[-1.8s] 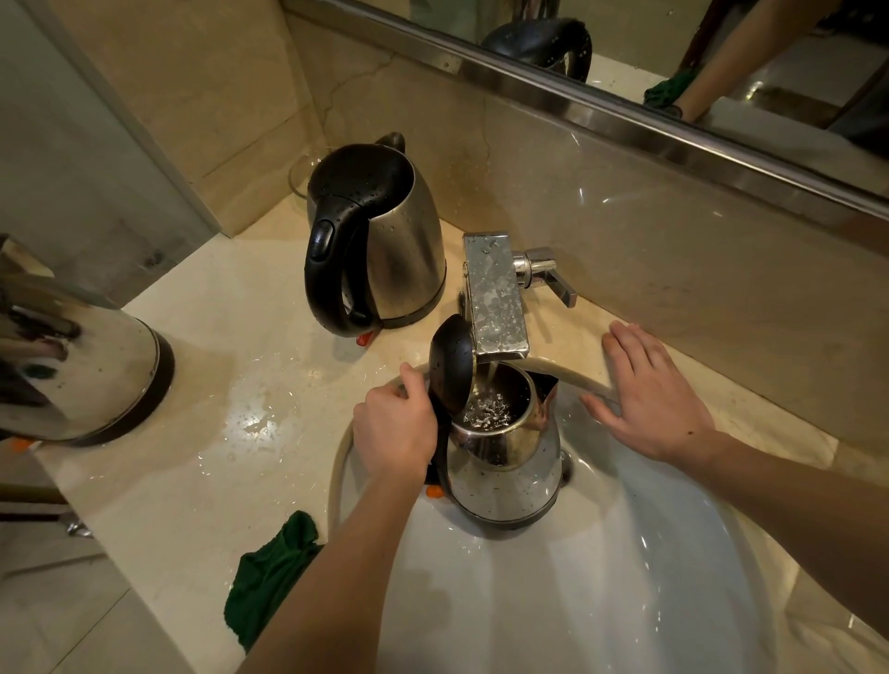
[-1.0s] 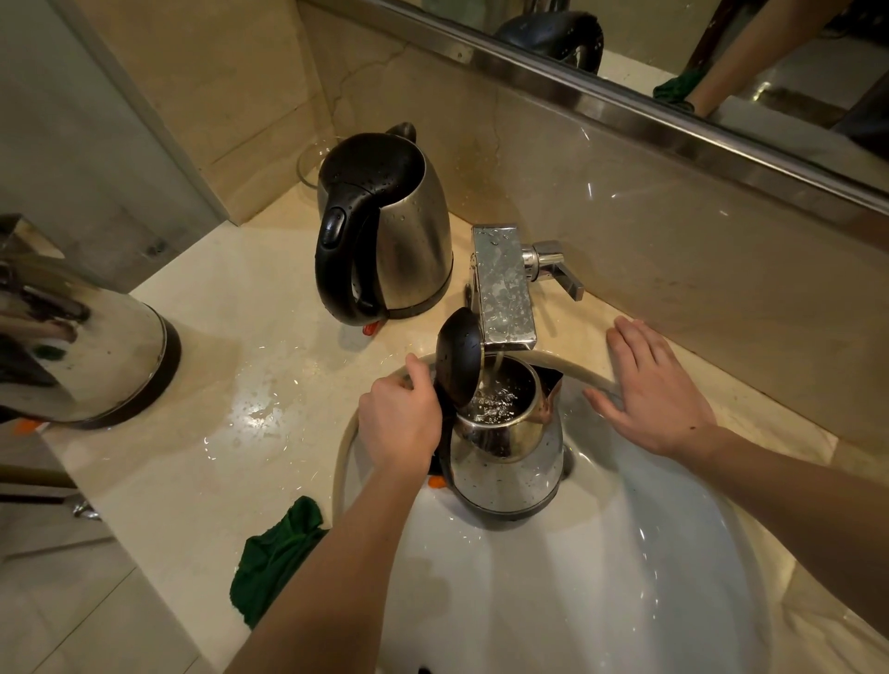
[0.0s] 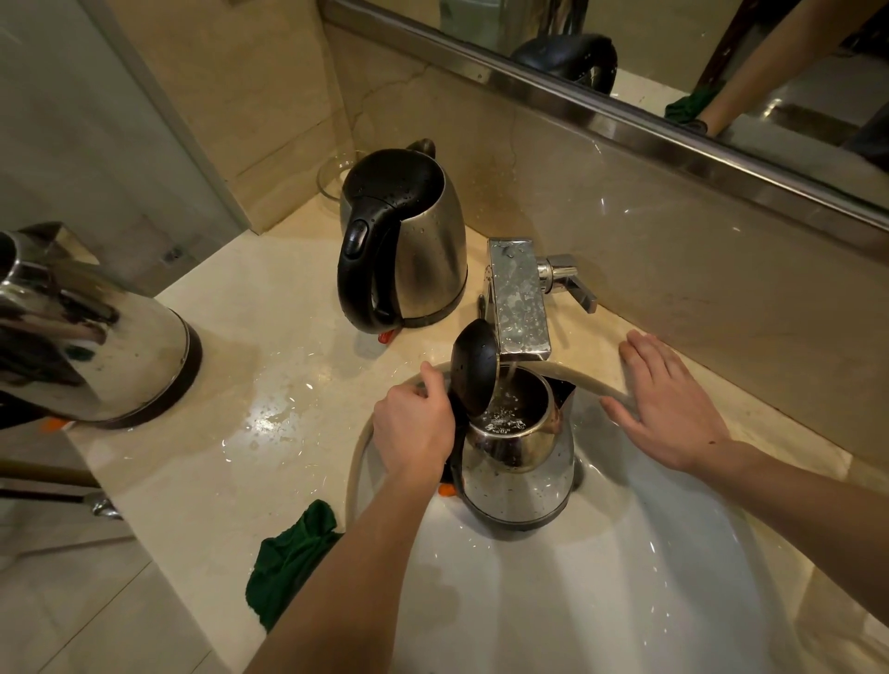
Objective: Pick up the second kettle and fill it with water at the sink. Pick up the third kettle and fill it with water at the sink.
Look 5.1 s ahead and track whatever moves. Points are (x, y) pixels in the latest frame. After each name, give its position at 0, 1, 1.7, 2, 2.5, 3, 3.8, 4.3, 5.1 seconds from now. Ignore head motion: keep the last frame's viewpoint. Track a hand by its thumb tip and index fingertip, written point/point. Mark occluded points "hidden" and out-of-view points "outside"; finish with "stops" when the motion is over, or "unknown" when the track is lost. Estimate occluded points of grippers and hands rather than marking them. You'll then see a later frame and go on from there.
shiny steel kettle with black lid and handle: (514, 449) (514, 449) (514, 448) (515, 447) (511, 450) (483, 487) (410, 560) (229, 490) (149, 320)
left hand: (424, 359)/(443, 411) (425, 360)/(444, 412) (424, 360)/(443, 414) (424, 360)/(443, 415) (428, 367)/(447, 399) (391, 393)/(398, 440) (169, 432)/(226, 535) outside/(26, 495) outside/(3, 284)
right hand: (605, 391)/(627, 345) (576, 339)/(590, 285) (568, 349)/(588, 288) (575, 347)/(583, 301) (573, 374)/(552, 375) (563, 392)/(543, 393) (553, 359)/(607, 363) (318, 269)/(365, 292) (195, 112)/(241, 158)

